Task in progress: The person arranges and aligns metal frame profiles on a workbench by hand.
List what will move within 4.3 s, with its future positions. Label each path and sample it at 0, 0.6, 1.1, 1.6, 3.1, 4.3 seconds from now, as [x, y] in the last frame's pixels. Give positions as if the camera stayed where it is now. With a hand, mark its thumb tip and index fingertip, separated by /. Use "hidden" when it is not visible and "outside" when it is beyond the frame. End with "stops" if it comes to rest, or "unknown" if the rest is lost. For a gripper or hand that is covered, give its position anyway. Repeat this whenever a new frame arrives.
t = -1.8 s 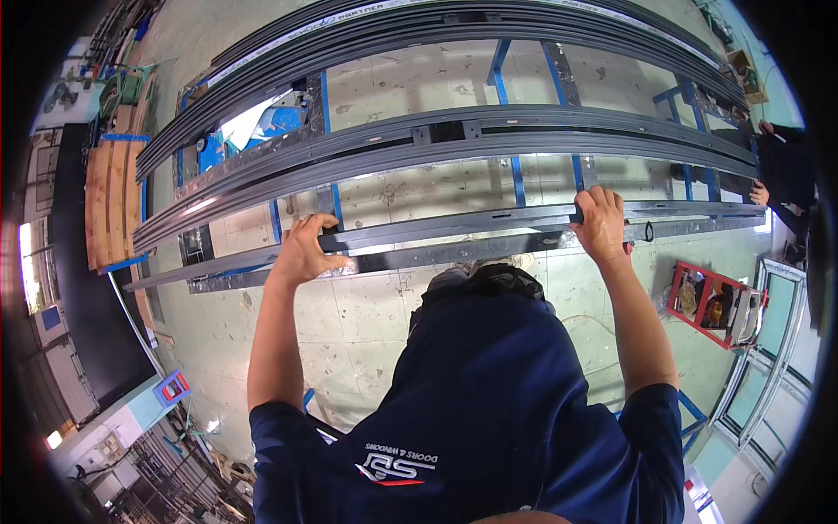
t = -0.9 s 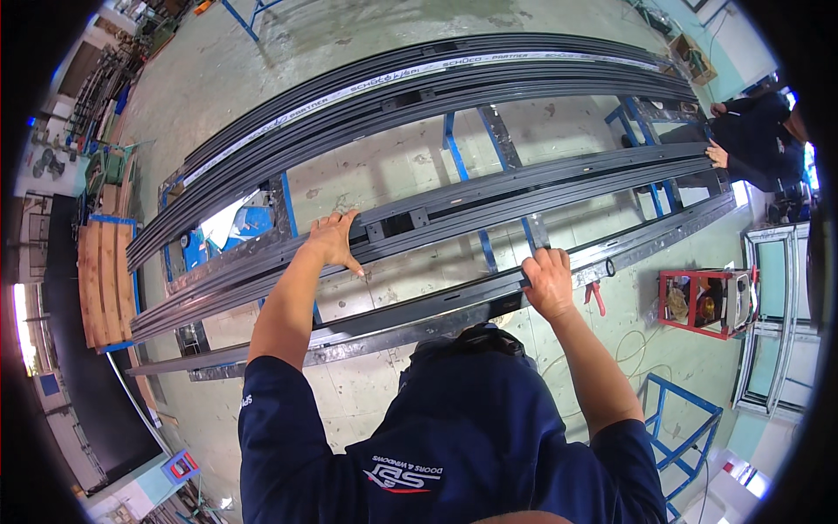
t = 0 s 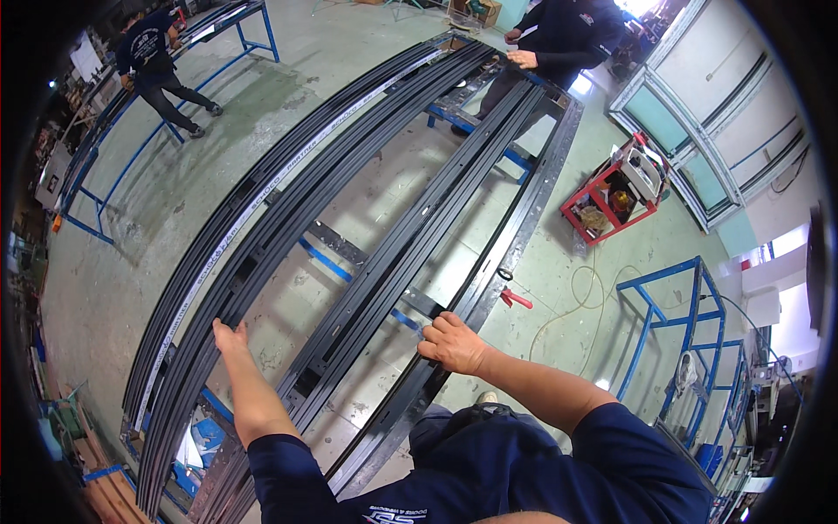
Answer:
dark grey metal frame profile: [402, 397] [389, 415] [389, 414] [396, 406] [392, 413] [257, 248]
dark grey metal frame profile: [245, 269] [277, 292] [278, 296] [284, 296] [292, 325] [292, 325]
left hand: [214, 316]/[221, 315] [246, 343]/[247, 336] [224, 274]/[220, 276] [275, 254]/[270, 266] [374, 491]/[322, 475] [196, 365]/[180, 348]
right hand: [433, 352]/[431, 350] [437, 348]/[433, 347] [442, 343]/[437, 342] [444, 349]/[437, 346] [454, 332]/[432, 319] [356, 143]/[342, 131]

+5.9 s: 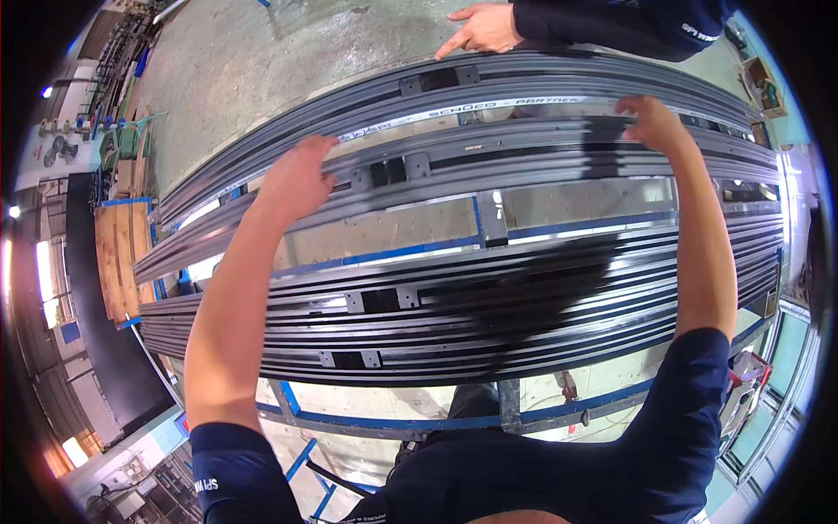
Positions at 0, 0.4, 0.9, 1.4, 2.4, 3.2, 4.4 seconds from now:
dark grey metal frame profile: [389, 172] [384, 172] [372, 157] [374, 166] [379, 180] stops
left hand: [324, 184]/[324, 145] [264, 223]/[270, 226] [275, 206]/[286, 207] [370, 313]/[342, 281] [370, 428]/[349, 405] [309, 396]/[288, 401] [312, 396]/[308, 396]
right hand: [630, 140]/[619, 107] [616, 146]/[610, 156] [599, 130]/[594, 141] [566, 155]/[587, 154] [489, 415]/[505, 397] [521, 366]/[541, 338] [490, 356]/[509, 343]

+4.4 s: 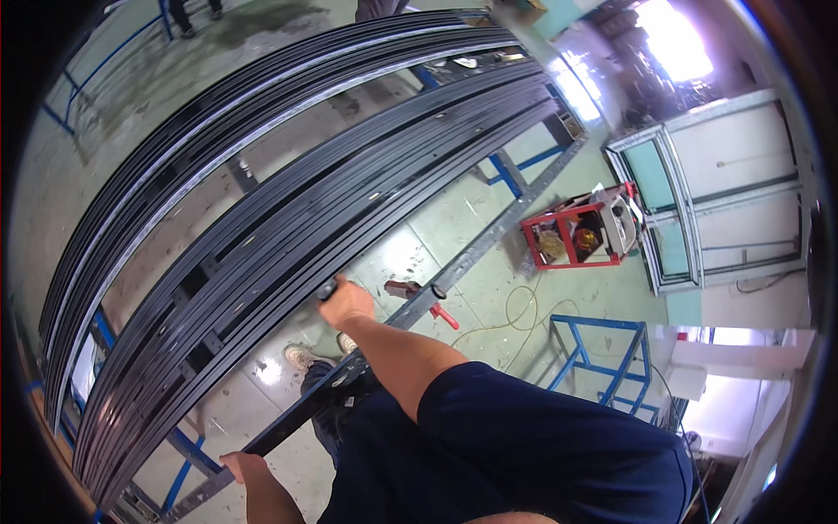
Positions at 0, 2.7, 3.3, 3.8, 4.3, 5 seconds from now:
left hand: [232, 449]/[231, 454] [230, 450]/[241, 460] [210, 430]/[229, 448] [209, 428]/[218, 454] [200, 421]/[185, 421] [202, 372]/[195, 371]
right hand: [331, 296]/[345, 281] [338, 287]/[349, 276] [328, 285]/[342, 259] [394, 308]/[405, 273] [386, 250]/[401, 223] [417, 206]/[437, 191]

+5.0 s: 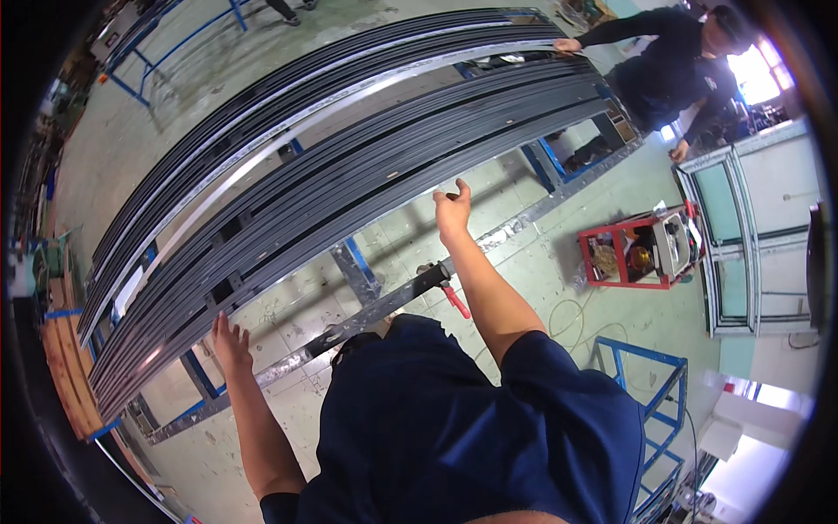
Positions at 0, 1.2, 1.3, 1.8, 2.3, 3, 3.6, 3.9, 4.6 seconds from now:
left hand: [220, 311]/[217, 312] [268, 320]/[232, 293] [269, 321]/[234, 292] [257, 330]/[227, 297] [273, 324]/[241, 291] [266, 323]/[236, 292] [263, 330]/[241, 290] [260, 330]/[237, 292] [250, 329]/[231, 291]
right hand: [438, 192]/[461, 180] [441, 193]/[444, 184] [443, 200]/[447, 191] [445, 225]/[447, 212] [461, 220]/[462, 207] [465, 227]/[464, 216] [459, 230]/[461, 218] [458, 232]/[458, 222] [450, 233]/[451, 226]

